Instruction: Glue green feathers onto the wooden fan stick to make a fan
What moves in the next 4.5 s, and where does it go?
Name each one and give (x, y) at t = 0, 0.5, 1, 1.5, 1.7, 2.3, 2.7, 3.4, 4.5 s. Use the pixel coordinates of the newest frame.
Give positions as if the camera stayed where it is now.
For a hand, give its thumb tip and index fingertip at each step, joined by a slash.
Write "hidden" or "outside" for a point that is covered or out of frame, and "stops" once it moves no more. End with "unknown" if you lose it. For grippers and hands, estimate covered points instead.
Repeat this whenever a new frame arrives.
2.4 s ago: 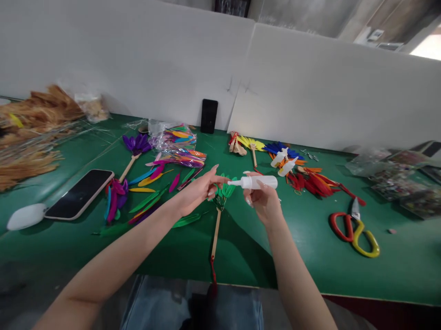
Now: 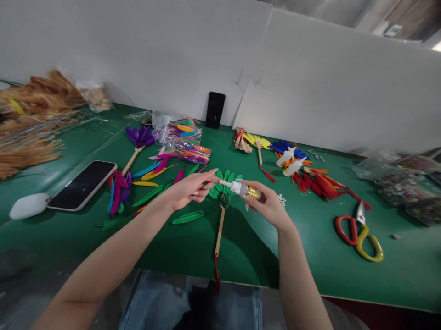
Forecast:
right hand: (243, 196)/(238, 184) (242, 196)/(239, 183) (242, 195)/(239, 182) (242, 193)/(237, 186) (244, 191)/(238, 185) (247, 187)/(239, 187) (248, 186)/(240, 188) (242, 192)/(235, 183) (241, 191)/(234, 184)

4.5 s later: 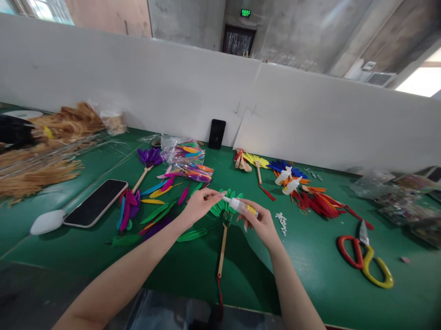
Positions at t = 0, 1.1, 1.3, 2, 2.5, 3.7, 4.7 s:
white glue bottle with yellow label: (242, 207) (244, 206) (242, 209) (280, 196) (260, 192) (256, 195) (259, 196)
left hand: (224, 194)/(222, 199) (224, 194)/(222, 201) (224, 196)/(221, 204) (215, 185)/(217, 194) (219, 188)/(216, 199) stops
right hand: (242, 208)/(236, 202) (245, 208)/(239, 200) (241, 211)/(236, 202) (282, 199)/(277, 187) (254, 197)/(261, 193) (248, 198)/(253, 200) (251, 198)/(257, 200)

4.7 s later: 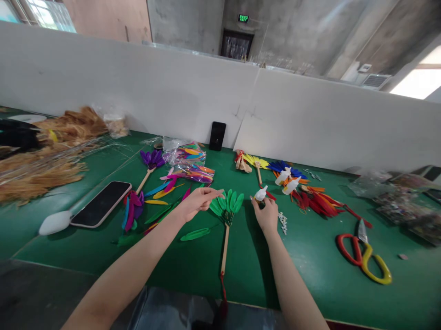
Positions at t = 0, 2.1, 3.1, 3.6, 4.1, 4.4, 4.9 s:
green feather: (195, 234) (195, 234) (217, 232) (263, 212) (254, 209) (253, 207) (250, 206)
left hand: (222, 191)/(223, 199) (211, 179)/(210, 186) (204, 173)/(206, 178) (222, 188)/(223, 194) (226, 195)/(226, 200) (226, 195)/(226, 200) (228, 200)/(230, 203)
right hand: (252, 198)/(258, 200) outside/(353, 302) (216, 236)/(211, 233) (264, 197)/(255, 202) (250, 206)/(249, 217) (249, 203)/(251, 219) (241, 206)/(243, 212)

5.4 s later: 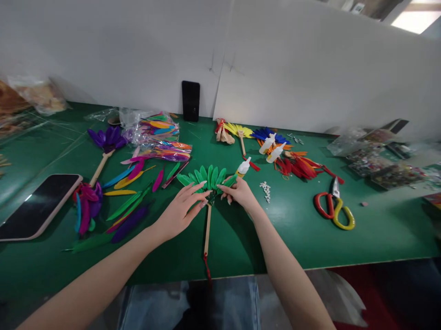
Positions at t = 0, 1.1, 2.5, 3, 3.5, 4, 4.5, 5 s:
left hand: (204, 204)/(212, 199) (210, 220)/(214, 211) (212, 221)/(217, 208) (211, 221)/(217, 209) (210, 221)/(216, 208) (212, 223)/(217, 208) (210, 218)/(217, 204) (203, 200)/(206, 201)
right hand: (219, 186)/(226, 184) (220, 183)/(227, 174) (221, 183)/(229, 169) (221, 182)/(229, 168) (225, 179)/(230, 168) (225, 180)/(229, 168) (226, 179)/(230, 168) (239, 184)/(237, 176)

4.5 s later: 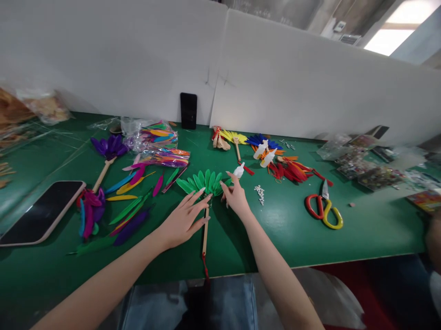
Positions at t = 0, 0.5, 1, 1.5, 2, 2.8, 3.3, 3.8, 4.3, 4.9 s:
left hand: (207, 219)/(214, 207) (201, 202)/(204, 203) (202, 195)/(202, 202) (186, 213)/(181, 218) (200, 222)/(198, 213) (205, 212)/(202, 218) (201, 206)/(209, 207) (203, 206)/(205, 212) (196, 203)/(199, 209) (197, 202)/(197, 208)
right hand: (222, 183)/(226, 173) (234, 188)/(232, 180) (240, 193)/(237, 188) stops

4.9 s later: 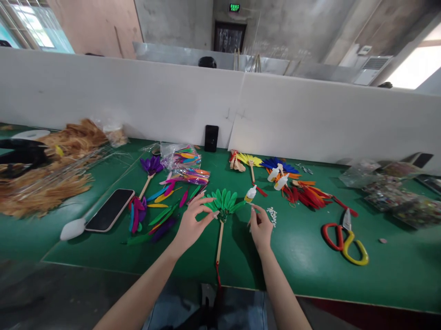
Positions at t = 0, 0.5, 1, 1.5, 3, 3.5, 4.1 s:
left hand: (216, 213)/(216, 218) (213, 210)/(215, 215) (211, 208)/(214, 210) (208, 205)/(208, 218) (170, 236)/(174, 236) (177, 242)/(176, 245) (176, 241)/(177, 241)
right hand: (253, 211)/(251, 206) (253, 210)/(252, 206) (253, 210)/(252, 207) (253, 210)/(252, 206) (198, 197)/(196, 193) (196, 199)/(191, 197) (192, 191)/(190, 193)

